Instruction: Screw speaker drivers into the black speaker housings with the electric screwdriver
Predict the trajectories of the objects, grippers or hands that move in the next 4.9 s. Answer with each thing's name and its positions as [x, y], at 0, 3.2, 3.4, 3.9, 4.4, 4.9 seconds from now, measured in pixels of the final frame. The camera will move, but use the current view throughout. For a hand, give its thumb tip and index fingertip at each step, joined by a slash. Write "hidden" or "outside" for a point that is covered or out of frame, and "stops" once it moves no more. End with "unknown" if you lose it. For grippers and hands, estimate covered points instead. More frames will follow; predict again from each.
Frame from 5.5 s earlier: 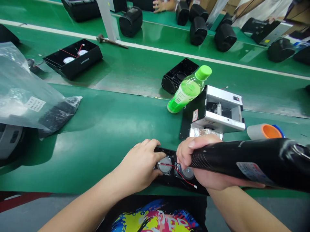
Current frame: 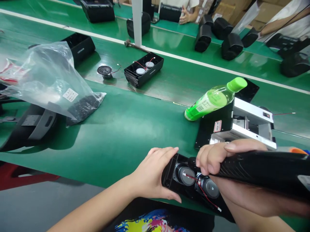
black electric screwdriver: [262, 170] hidden outside outside outside outside
black speaker housing with two drivers: [196, 184] [201, 183] [198, 183] [200, 183] [201, 184] [203, 186]

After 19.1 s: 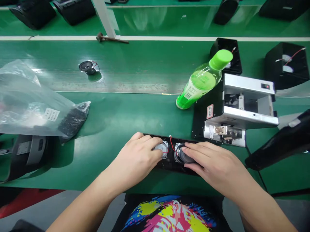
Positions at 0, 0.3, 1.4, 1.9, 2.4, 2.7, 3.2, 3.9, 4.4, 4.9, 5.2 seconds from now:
left hand: [160, 154]/[162, 154] [161, 155]/[161, 156] [162, 154]/[164, 150] [163, 156]/[165, 150] [163, 155]/[166, 150] [162, 156]/[165, 151] [162, 155]/[166, 152] [163, 153]/[167, 151] [163, 155]/[166, 153] [160, 154]/[163, 154] [160, 154]/[163, 154]

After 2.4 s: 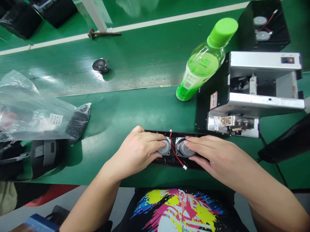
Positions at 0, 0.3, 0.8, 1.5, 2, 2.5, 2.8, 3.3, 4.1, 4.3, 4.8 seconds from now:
black speaker housing: [174, 150] [174, 150] [174, 150] [174, 150] [174, 150] [174, 150] [174, 150] [174, 150] [174, 150] [174, 150] [183, 151]
left hand: [164, 151]/[166, 146] [163, 152]/[166, 148] [163, 151]/[166, 148] [164, 150]/[167, 147] [164, 151]/[166, 149] [161, 150]/[164, 150] [161, 151]/[164, 150] [162, 151]/[164, 151] [162, 150]/[167, 148] [163, 150]/[167, 148] [178, 154]/[180, 146]

